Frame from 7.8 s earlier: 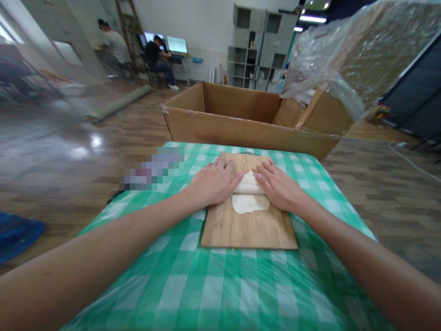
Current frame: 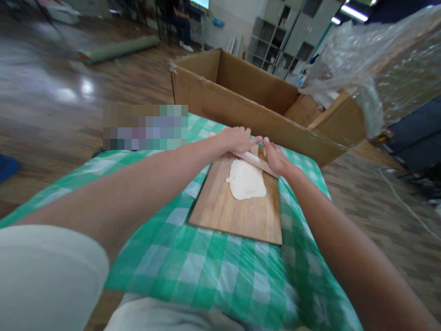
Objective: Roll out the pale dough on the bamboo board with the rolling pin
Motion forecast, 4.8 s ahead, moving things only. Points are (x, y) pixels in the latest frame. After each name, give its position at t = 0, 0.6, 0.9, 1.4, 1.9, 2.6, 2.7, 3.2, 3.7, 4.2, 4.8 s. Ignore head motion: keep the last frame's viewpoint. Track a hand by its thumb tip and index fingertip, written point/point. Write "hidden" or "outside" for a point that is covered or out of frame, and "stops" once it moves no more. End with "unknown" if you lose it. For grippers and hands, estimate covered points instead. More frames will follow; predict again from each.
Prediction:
pale wooden rolling pin: (252, 159) (240, 179) (238, 178) (245, 160) (247, 154) (244, 157) (242, 157) (238, 165) (238, 172) (238, 157) (245, 154)
left hand: (263, 139)/(249, 135) (244, 174)/(239, 153) (243, 173)/(238, 155) (248, 145)/(244, 145) (243, 136)/(238, 139) (246, 144)/(242, 140) (245, 148)/(242, 144) (245, 162)/(237, 155) (243, 186)/(241, 161) (249, 150)/(243, 142) (248, 136)/(239, 126)
right hand: (265, 142)/(260, 137) (244, 176)/(255, 158) (243, 177)/(252, 159) (251, 150)/(247, 141) (255, 140)/(252, 136) (250, 146)/(246, 142) (250, 146)/(245, 143) (250, 156)/(248, 149) (248, 181)/(257, 161) (252, 147)/(252, 138) (256, 136)/(255, 136)

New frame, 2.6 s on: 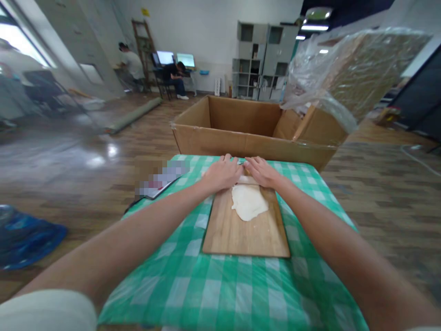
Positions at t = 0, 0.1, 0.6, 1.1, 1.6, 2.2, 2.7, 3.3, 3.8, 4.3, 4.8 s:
pale wooden rolling pin: (243, 179) (242, 180) (239, 189) (239, 196) (238, 181) (245, 175) (240, 177) (240, 161) (254, 152) stops
left hand: (241, 169)/(238, 165) (242, 172)/(239, 169) (243, 185)/(236, 180) (246, 208)/(239, 186) (245, 173)/(240, 166) (243, 159)/(234, 153) (238, 161)/(234, 153) (249, 197)/(239, 185) (246, 203)/(231, 194) (241, 188)/(236, 182) (244, 194)/(241, 193)
right hand: (246, 169)/(243, 166) (246, 169)/(242, 167) (246, 179)/(245, 171) (247, 202)/(255, 181) (247, 170)/(247, 161) (250, 158)/(251, 157) (246, 167)/(250, 167) (248, 175)/(251, 177) (255, 167)/(259, 175) stops

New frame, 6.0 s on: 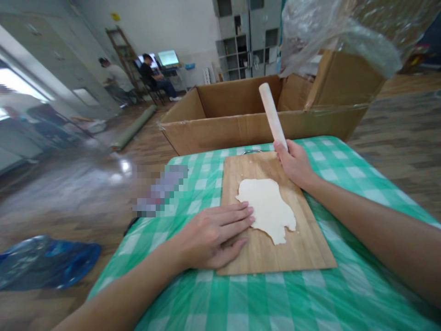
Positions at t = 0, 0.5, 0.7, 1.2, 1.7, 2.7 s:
left hand: (243, 240)/(260, 222) (250, 255)/(263, 230) (250, 250)/(262, 227) (238, 211)/(250, 195) (255, 231)/(258, 224) (251, 223)/(259, 203)

